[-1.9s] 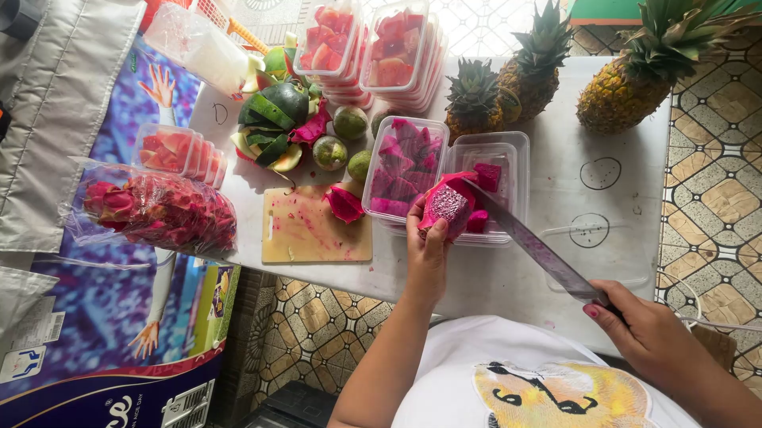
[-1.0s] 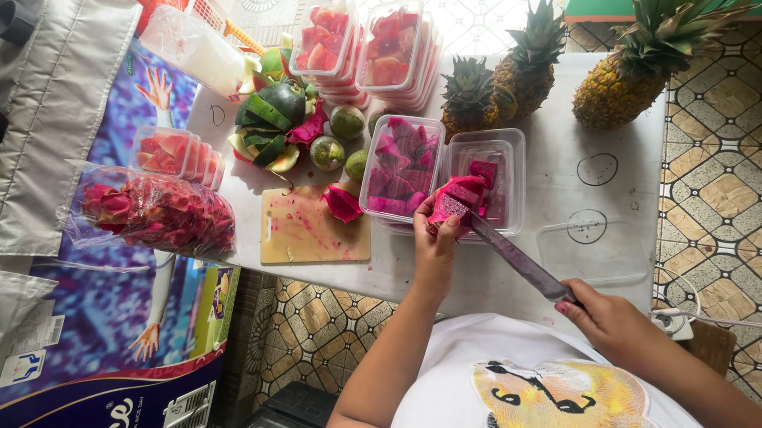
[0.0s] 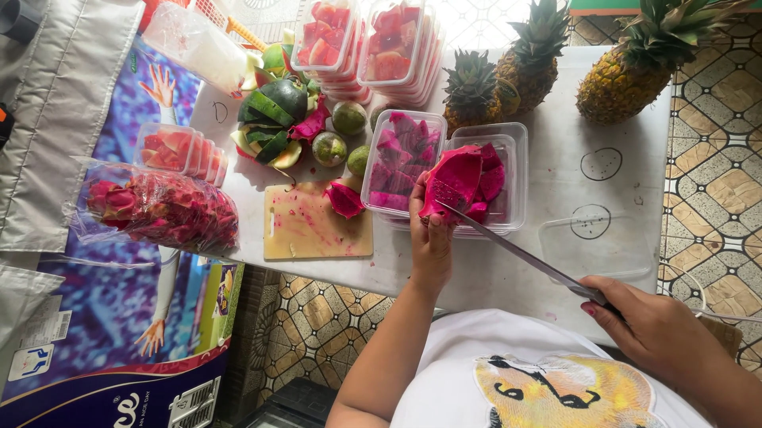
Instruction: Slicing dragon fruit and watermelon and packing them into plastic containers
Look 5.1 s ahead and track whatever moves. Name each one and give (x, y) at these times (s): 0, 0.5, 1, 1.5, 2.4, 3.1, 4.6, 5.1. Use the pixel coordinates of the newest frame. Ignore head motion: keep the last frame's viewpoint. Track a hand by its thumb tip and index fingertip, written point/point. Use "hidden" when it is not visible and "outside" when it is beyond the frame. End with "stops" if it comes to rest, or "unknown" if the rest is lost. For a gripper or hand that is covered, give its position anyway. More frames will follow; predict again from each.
kitchen knife with black handle: (530, 259) (525, 258) (535, 264) (549, 247) (470, 233) (411, 232) (363, 229) (370, 228)
dragon fruit wedge with pink skin: (454, 182) (460, 183) (464, 185) (463, 181) (227, 241) (108, 193) hidden hidden
left hand: (432, 216)/(423, 177) (445, 217)/(431, 179) (472, 201)/(447, 180) (474, 194)/(448, 193) (195, 274)/(198, 275) (131, 211)/(102, 186) (123, 229)/(122, 218) (118, 207)/(97, 192)
right hand: (591, 314)/(583, 284) (577, 310)/(575, 282) (581, 313)/(577, 296) (596, 308)/(595, 292) (513, 285)/(503, 277) (433, 279)/(429, 267) (380, 272)/(379, 269) (385, 268)/(384, 268)

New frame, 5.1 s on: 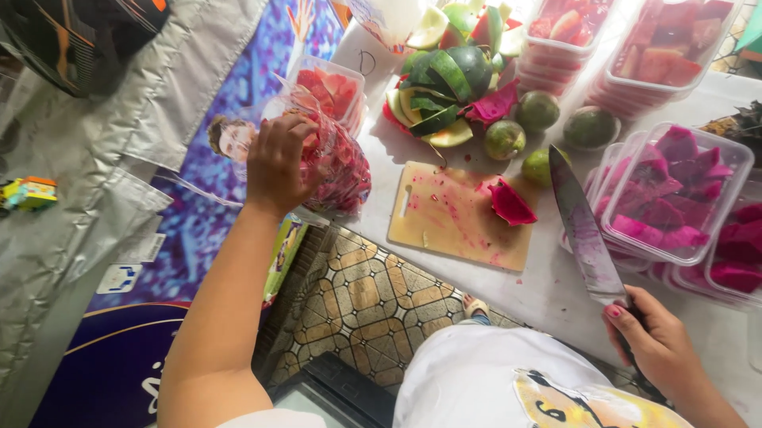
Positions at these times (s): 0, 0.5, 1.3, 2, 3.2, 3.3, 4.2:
kitchen knife with black handle: (594, 256) (577, 262) (588, 266) (562, 262) (540, 262) (538, 262) (532, 264)
dragon fruit wedge with pink skin: (511, 203) (511, 203) (526, 207) (476, 200) (457, 207) (456, 207) (449, 201)
left hand: (326, 154)/(313, 130) (495, 175)/(479, 181) (517, 177)/(507, 194) (444, 196)/(463, 189) (440, 210)/(430, 191) (435, 209)/(427, 189) (415, 198)/(429, 186)
right hand: (613, 310)/(602, 306) (598, 319)/(591, 309) (607, 327)/(604, 312) (593, 317)/(596, 298) (572, 312)/(569, 306) (572, 311)/(570, 305) (564, 314)/(558, 311)

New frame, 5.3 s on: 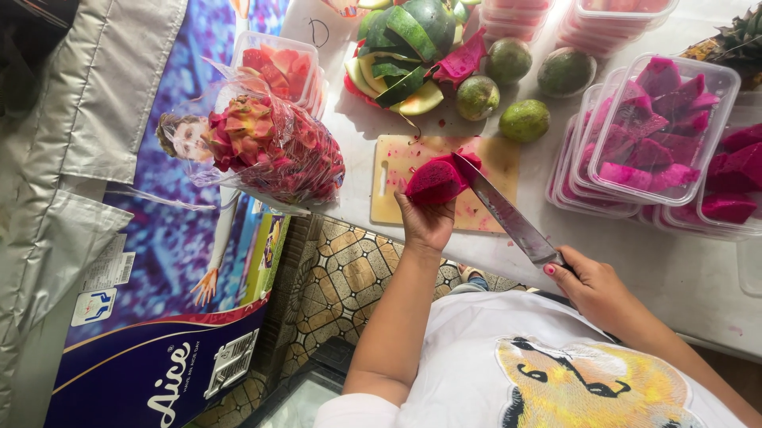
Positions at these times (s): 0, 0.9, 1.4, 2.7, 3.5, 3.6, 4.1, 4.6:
kitchen knife with black handle: (516, 225) (551, 226) (536, 230) outside outside outside outside outside
dragon fruit wedge with pink skin: (437, 181) (431, 182) (443, 188) (752, 154) outside outside outside outside
left hand: (400, 180)/(427, 169) (392, 167)/(422, 160) (410, 164)/(440, 169) (728, 152)/(713, 121) outside/(758, 150) outside/(751, 154) outside/(749, 149) outside/(758, 143)
right hand: (550, 268)/(561, 282) (591, 276)/(585, 270) (588, 282)/(585, 265) outside outside outside outside outside

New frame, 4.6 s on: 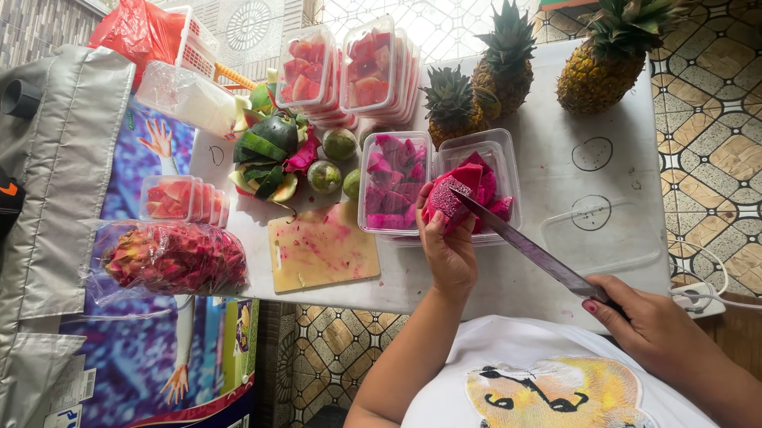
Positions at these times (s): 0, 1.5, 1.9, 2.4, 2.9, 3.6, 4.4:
kitchen knife with black handle: (538, 253) (526, 253) (528, 259) (539, 249) (564, 238) (392, 273) (359, 242)
dragon fruit wedge with pink skin: (452, 197) (449, 183) (458, 178) (458, 183) (445, 185) (168, 316) hidden
left hand: (439, 215)/(429, 188) (427, 196)/(430, 175) (440, 194)/(438, 174) (461, 186)/(445, 190) (438, 194)/(430, 198) (136, 335)/(141, 330) (125, 237)/(110, 230)
right hand: (591, 309)/(584, 288) (584, 308)/(577, 280) (572, 308)/(564, 285) (585, 299)/(587, 277) (598, 283)/(598, 277) (435, 292)/(426, 275) (389, 277)/(374, 246)

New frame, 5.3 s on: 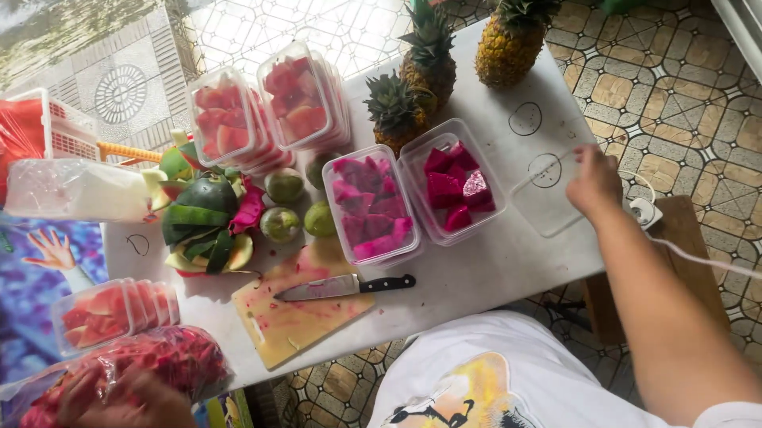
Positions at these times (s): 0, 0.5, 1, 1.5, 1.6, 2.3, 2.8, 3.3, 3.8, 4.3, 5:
clear plastic lid: (556, 193) (547, 201) (541, 151) (514, 159) (510, 157) (464, 171) (460, 186) (460, 181) (451, 185) (452, 185) (446, 188)
left hand: (125, 384)/(93, 372) (430, 274)/(425, 263) (447, 235)/(460, 239) (473, 245)/(486, 251) (477, 247)/(489, 254) (467, 245)/(481, 253) (457, 246)/(461, 252) (456, 239)/(461, 247) (437, 239)/(443, 244) stops
right hand: (587, 183)/(576, 152) (588, 211)/(530, 187) (544, 180)/(544, 119) (525, 167)/(504, 129) (510, 171)/(497, 126) (452, 198)/(466, 148) (476, 211)/(465, 170) (490, 171)/(485, 143) (444, 173)/(427, 141) (420, 187)/(404, 159) (430, 182)/(423, 133)

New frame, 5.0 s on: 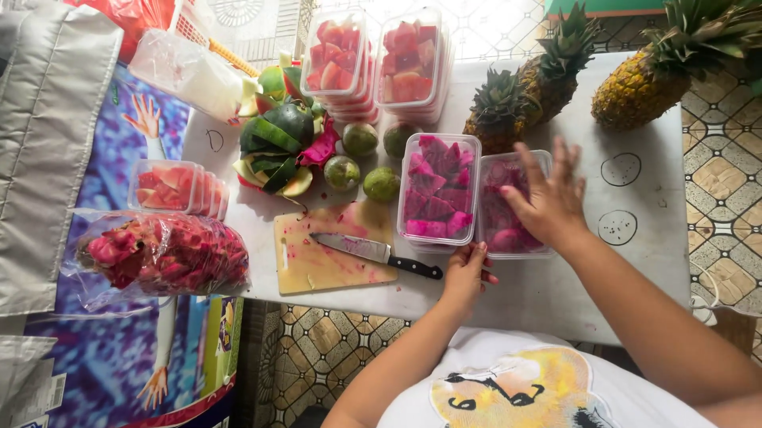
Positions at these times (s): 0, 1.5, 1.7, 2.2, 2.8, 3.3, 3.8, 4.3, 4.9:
clear plastic lid: (516, 203) (558, 206) stops
clear plastic container of dragon fruit chunks: (514, 206) (558, 209) stops
large pineapple with wide crown: (638, 90) (622, 113) (620, 152) (605, 260) (608, 275) stops
medium pineapple with yellow tag: (544, 89) (544, 89) (544, 89) (573, 86) (679, 157) (691, 217) (697, 217) (698, 221) (701, 231)
small pineapple: (495, 124) (495, 124) (495, 124) (495, 124) (495, 124) (495, 124) (542, 133) (653, 177) (670, 184)
left hand: (483, 244)/(487, 252) (390, 282)/(381, 280) (504, 186)/(486, 161) (601, 56)/(578, 23) (735, 131)/(715, 109) (633, 118)/(616, 25) (570, 96)/(570, 96) (687, 134)/(709, 125) (702, 137)/(761, 104)
right hand: (503, 191)/(517, 143) (627, 105)/(657, 82) (643, 136)/(660, 111) (675, 283)/(659, 242) (688, 188)/outside (693, 231)/(735, 195) (709, 228)/(761, 186) (704, 231)/(755, 193) (742, 276)/outside

